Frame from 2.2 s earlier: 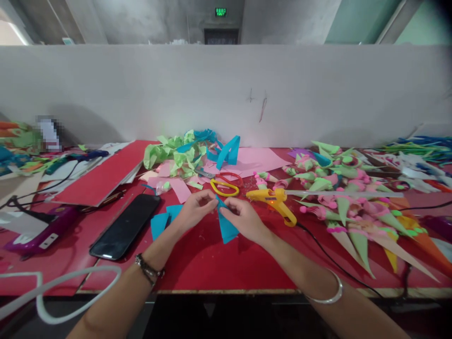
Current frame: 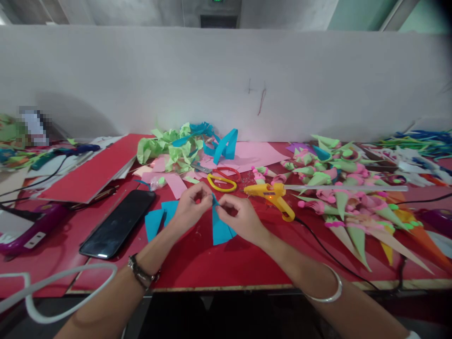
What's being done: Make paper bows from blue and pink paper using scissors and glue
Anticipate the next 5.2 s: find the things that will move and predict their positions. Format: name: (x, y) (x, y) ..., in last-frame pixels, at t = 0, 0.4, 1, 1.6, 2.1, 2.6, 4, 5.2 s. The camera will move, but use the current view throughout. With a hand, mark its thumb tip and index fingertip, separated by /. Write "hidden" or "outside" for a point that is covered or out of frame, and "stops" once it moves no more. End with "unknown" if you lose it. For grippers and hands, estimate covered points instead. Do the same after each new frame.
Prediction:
left hand: (210, 196)/(209, 200) (211, 197)/(210, 200) (213, 198)/(214, 198) (213, 198)/(212, 199) (218, 204)/(215, 202) (218, 201)/(213, 203) (213, 198)/(213, 199) (211, 199)/(208, 200)

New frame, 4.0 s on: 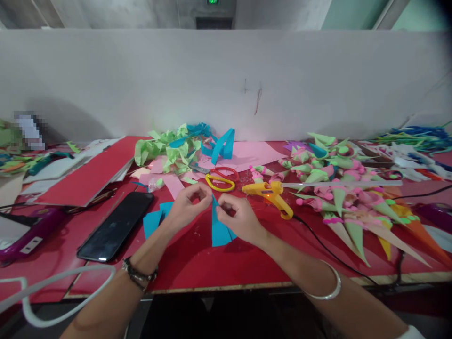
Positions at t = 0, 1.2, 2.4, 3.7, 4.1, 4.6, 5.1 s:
left hand: (210, 198)/(211, 198) (209, 199)/(206, 200) (208, 200)/(208, 201) (204, 186)/(199, 165) (196, 179)/(195, 180) (216, 204)/(212, 203) (215, 201)/(211, 201)

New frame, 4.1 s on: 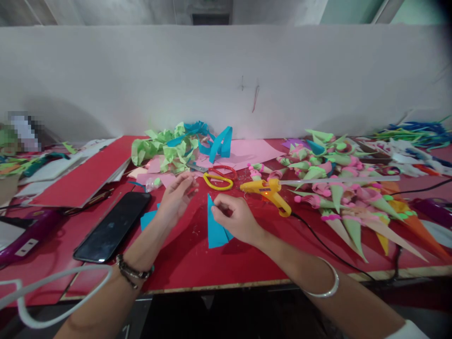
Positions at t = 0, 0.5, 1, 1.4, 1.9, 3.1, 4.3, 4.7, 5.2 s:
folded blue paper cone: (215, 228) (215, 226) (215, 225) (216, 225) (216, 225) (215, 225) (213, 218) stops
left hand: (193, 178)/(192, 179) (213, 203)/(210, 202) (213, 200)/(209, 200) (212, 197)/(209, 198) (209, 195)/(204, 197) (205, 185)/(206, 203) (212, 197)/(207, 199) (210, 195)/(205, 196) (210, 194)/(206, 193)

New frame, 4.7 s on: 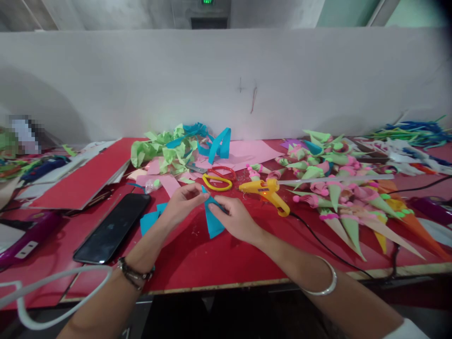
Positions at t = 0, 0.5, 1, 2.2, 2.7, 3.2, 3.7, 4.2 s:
left hand: (209, 196)/(204, 196) (208, 195)/(204, 194) (194, 179)/(203, 191) (188, 174)/(187, 186) (192, 177)/(184, 191) (193, 179)/(185, 192) (196, 183)/(189, 194) (197, 187)/(191, 197)

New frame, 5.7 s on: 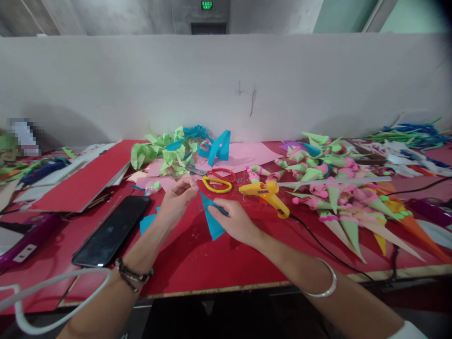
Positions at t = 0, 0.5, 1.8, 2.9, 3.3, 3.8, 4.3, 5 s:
folded blue paper cone: (213, 218) (214, 218) (214, 219) (214, 218) (212, 218) (210, 217) (210, 212) (206, 209)
left hand: (199, 189)/(194, 188) (193, 182)/(188, 190) (190, 180)/(185, 181) (185, 178)/(185, 186) (188, 178)/(192, 178) (175, 173)/(175, 190) (185, 180)/(185, 176) (181, 173)/(196, 172)
right hand: (209, 207)/(220, 217) (209, 208)/(219, 218) (209, 207)/(218, 218) (210, 208)/(221, 218) (208, 209)/(218, 219) (206, 210)/(219, 219) (207, 208)/(217, 216) (208, 206)/(212, 213)

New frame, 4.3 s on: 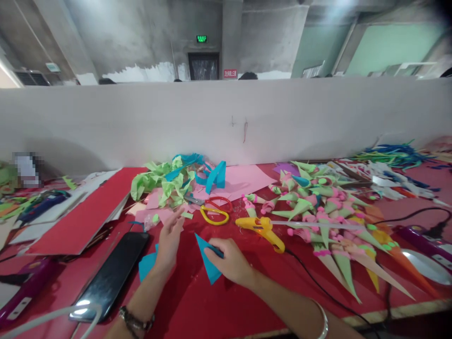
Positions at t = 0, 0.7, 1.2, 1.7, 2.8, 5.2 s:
folded blue paper cone: (210, 260) (207, 257) (208, 260) (213, 269) (221, 278) (150, 240)
scissors with yellow and red handles: (204, 208) (204, 208) (204, 208) (204, 208) (204, 208) (230, 250)
left hand: (185, 219)/(185, 213) (182, 214)/(196, 211) (174, 212)/(181, 191) (174, 202)/(190, 191) (157, 216)/(178, 213) (163, 233)/(160, 245)
right hand: (207, 249)/(217, 258) (208, 247)/(212, 254) (208, 249)/(208, 250) (214, 265)/(211, 254) (204, 224)/(204, 226) (231, 280)/(213, 271)

